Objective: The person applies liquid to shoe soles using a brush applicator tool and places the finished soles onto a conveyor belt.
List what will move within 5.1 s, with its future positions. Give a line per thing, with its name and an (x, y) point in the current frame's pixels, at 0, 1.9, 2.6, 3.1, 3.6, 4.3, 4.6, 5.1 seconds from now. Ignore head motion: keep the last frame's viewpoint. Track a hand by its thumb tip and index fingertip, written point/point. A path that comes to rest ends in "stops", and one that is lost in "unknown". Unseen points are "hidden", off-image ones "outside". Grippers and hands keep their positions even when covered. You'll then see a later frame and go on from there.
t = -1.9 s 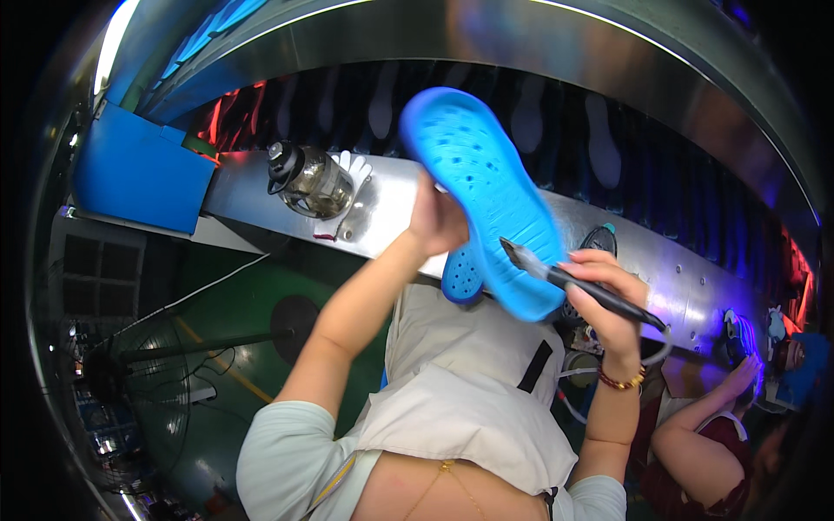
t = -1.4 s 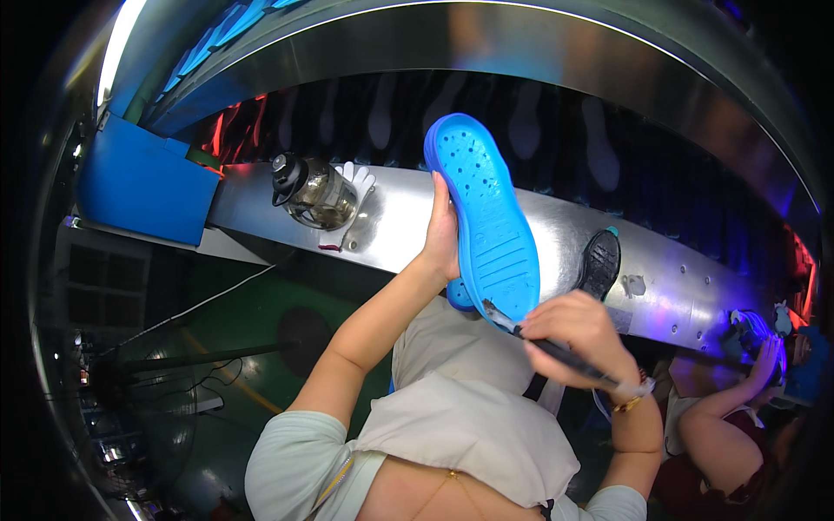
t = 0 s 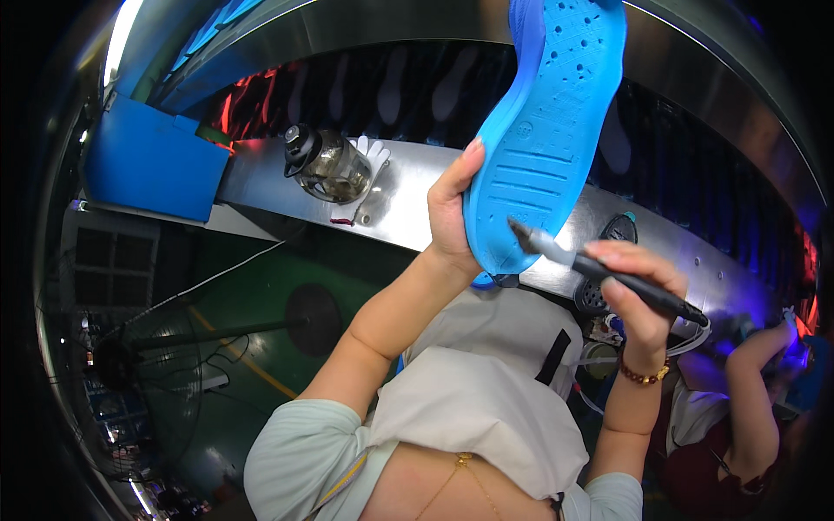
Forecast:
blue shoe sole: (547, 137) (547, 199) (524, 205) (508, 158) outside outside stops
blue shoe sole: hidden hidden hidden hidden outside outside outside (521, 215)
black brush applicator with hose: (602, 271) (591, 197) (561, 208) (657, 250) (656, 246) (649, 278) (654, 268) (643, 253)
left hand: (469, 142)/(524, 130) (543, 195)/(554, 194) (517, 179)/(541, 189) (415, 166)/(455, 155) outside outside outside (508, 212)/(549, 216)
right hand: (604, 286)/(602, 261) (556, 187)/(555, 208) (542, 200)/(560, 180) (702, 263)/(675, 246) (689, 261)/(666, 240) (645, 273)/(648, 260) (658, 272)/(659, 259) (651, 265)/(649, 241)

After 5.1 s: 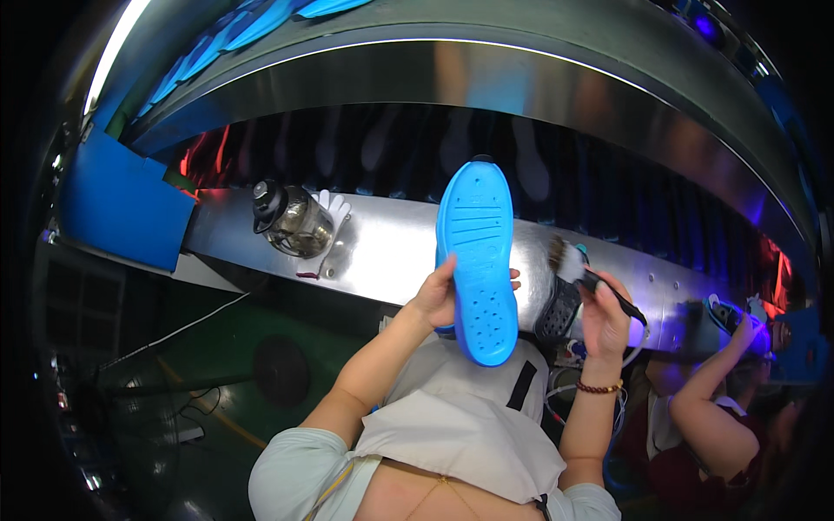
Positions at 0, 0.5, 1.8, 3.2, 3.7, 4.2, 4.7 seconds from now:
blue shoe sole: (478, 260) (511, 287) (478, 230) (506, 184) (538, 269) (505, 282) (470, 232)
black brush applicator with hose: (594, 281) (564, 244) (558, 287) (544, 307) (568, 347) (575, 337) (570, 294)
left hand: (467, 261)/(505, 259) (469, 247)/(542, 264) (418, 208)/(506, 210) (441, 224)/(492, 207) (498, 249)/(521, 265) (475, 248)/(493, 267) (393, 199)/(465, 198)
right hand: (603, 291)/(599, 270) (567, 244)/(564, 232) (546, 295)/(544, 276) (542, 318)/(538, 301) (552, 355)/(544, 339) (563, 341)/(555, 328) (566, 304)/(565, 285)

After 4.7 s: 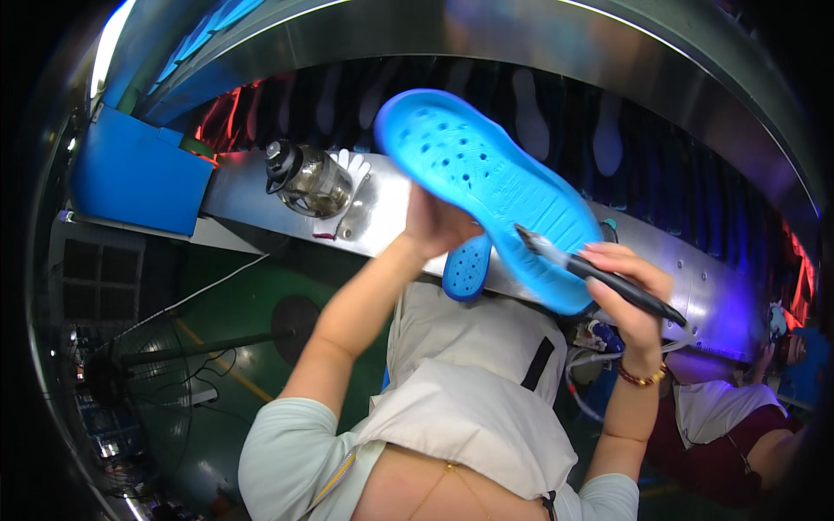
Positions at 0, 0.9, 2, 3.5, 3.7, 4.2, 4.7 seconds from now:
blue shoe sole: (493, 195) (482, 205) (521, 135) (516, 253) (510, 242) (539, 217) (530, 174)
black brush applicator with hose: (596, 274) (583, 277) (569, 279) (595, 314) (603, 278) (590, 244) (611, 303)
left hand: (411, 157)/(489, 158) (419, 160)/(508, 156) (439, 173)/(495, 151) (497, 219)/(502, 238) (492, 214)/(496, 230) (483, 201)/(512, 211) (428, 172)/(471, 165)
right hand: (591, 284)/(592, 263) (566, 290)/(569, 269) (566, 293)/(572, 268) (588, 322)/(578, 306) (591, 286)/(585, 270) (586, 247)/(582, 235) (617, 308)/(609, 297)

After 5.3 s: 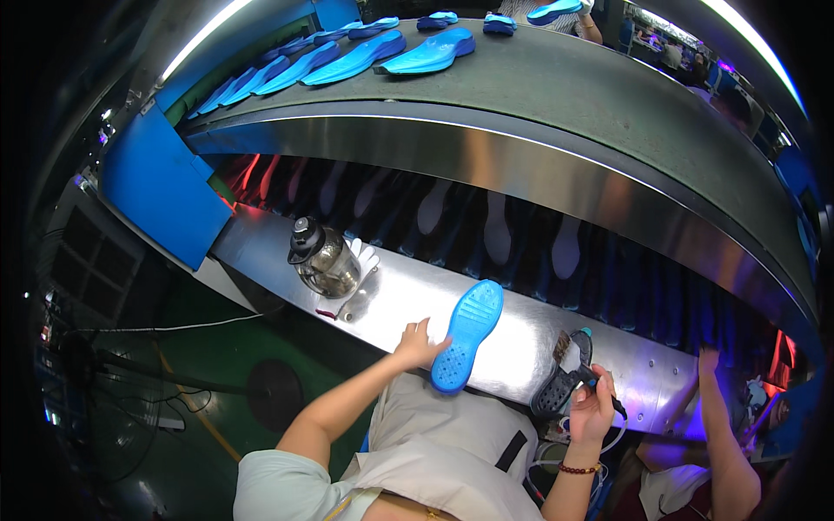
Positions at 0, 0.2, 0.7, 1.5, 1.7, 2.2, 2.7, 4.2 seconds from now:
blue shoe sole: (467, 336) (467, 334) (472, 346) (485, 339) (473, 334) (499, 333) (459, 291) (530, 367)
black brush applicator with hose: (586, 374) (580, 367) (574, 364) (508, 364) (526, 398) (540, 362) (550, 373) (543, 413)
left hand: (450, 344)/(423, 318) (439, 364)/(431, 351) (456, 342)/(491, 348) (449, 311)/(501, 316) (431, 302)/(492, 314) (448, 296)/(514, 303) (399, 272)/(489, 266) (513, 352)/(519, 364)
right hand: (603, 380)/(597, 366) (591, 373)/(586, 355) (582, 371)/(579, 353) (498, 365)/(501, 351) (512, 401)/(508, 389) (531, 371)/(526, 355) (544, 381)/(541, 366) (533, 421)/(524, 409)

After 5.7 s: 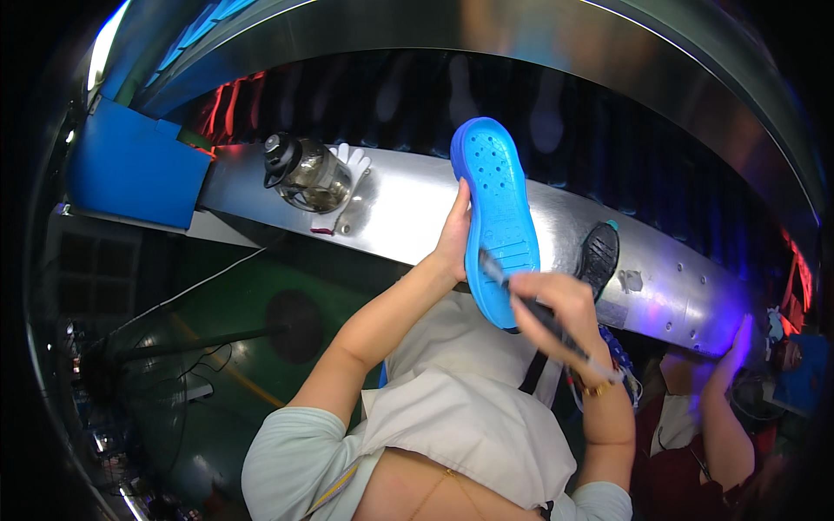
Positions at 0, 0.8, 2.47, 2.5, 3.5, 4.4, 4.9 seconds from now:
blue shoe sole: (496, 221) (475, 166) (531, 272) (531, 270) (529, 238) outside outside
black brush applicator with hose: (534, 306) (569, 299) (579, 333) (585, 330) (614, 225) (638, 273) (618, 286)
left hand: (460, 180)/(519, 191) (405, 118)/(502, 119) (528, 241)/(528, 259) (523, 238)/(525, 258) (494, 214)/(530, 229) outside (485, 275)/(481, 243)
right hand: (523, 301)/(522, 290) (566, 314)/(562, 291) (570, 339)/(557, 325) (575, 339)/(561, 325) (611, 221)/(613, 208) (653, 284)/(648, 265) (628, 296)/(623, 292)

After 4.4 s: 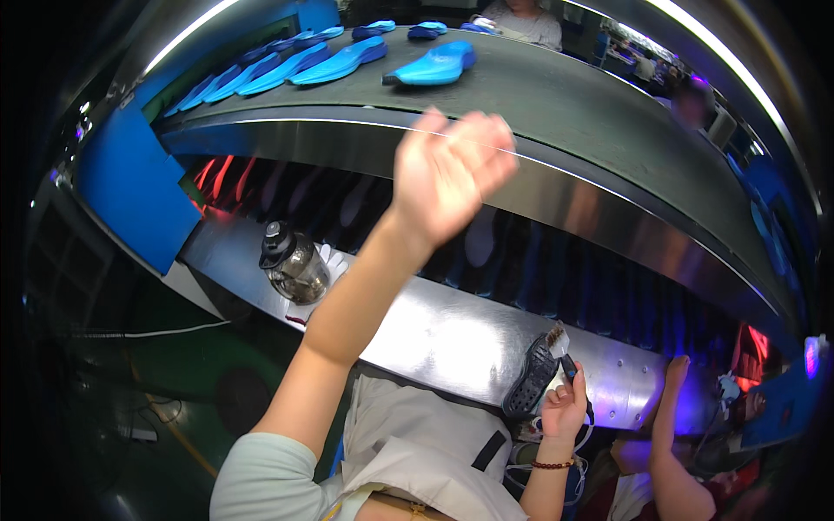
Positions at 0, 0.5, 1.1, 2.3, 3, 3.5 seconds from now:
black brush applicator with hose: (569, 369) (555, 383) hidden hidden hidden hidden
left hand: (432, 116)/(487, 114) (436, 377)/(434, 349) (493, 409)/(502, 357) (516, 406)/(517, 363) unknown
right hand: (582, 376)/(578, 362) (564, 390)/(559, 388) (570, 388)/(552, 376) (740, 242)/(759, 230) (625, 162)/(655, 146) (626, 153)/(666, 136)

